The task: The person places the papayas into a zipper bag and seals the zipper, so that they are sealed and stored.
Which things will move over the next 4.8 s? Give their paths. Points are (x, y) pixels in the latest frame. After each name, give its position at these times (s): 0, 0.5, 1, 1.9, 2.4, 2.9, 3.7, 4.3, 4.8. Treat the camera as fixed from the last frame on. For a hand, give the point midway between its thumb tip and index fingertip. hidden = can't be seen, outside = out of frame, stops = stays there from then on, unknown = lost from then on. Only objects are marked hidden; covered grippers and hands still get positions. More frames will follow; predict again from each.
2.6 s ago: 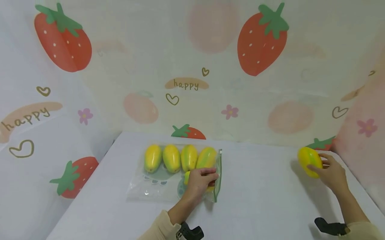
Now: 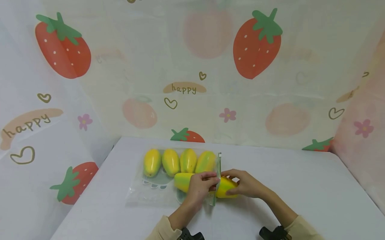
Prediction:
yellow papaya: (224, 187) (216, 188) (199, 184) stops
yellow papaya: (189, 183) (180, 182) (170, 185) (167, 184) stops
left hand: (215, 172) (215, 172) (215, 172) (216, 174) (216, 176) (217, 178) (219, 183) (220, 201) (225, 187)
right hand: (219, 180) (218, 181) (213, 181) (220, 169) (225, 159) (220, 155) (216, 154) (216, 151) (216, 151)

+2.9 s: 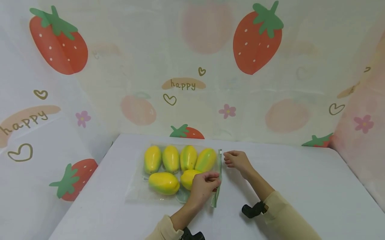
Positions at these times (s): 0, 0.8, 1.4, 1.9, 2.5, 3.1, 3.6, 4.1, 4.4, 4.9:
left hand: (217, 174) (218, 180) (220, 197) (224, 184) (213, 148) (209, 135) (214, 134) (216, 139) stops
right hand: (220, 152) (215, 151) (215, 148) (216, 147) (216, 146) (216, 144) (216, 142) (216, 142) (216, 142) (217, 150)

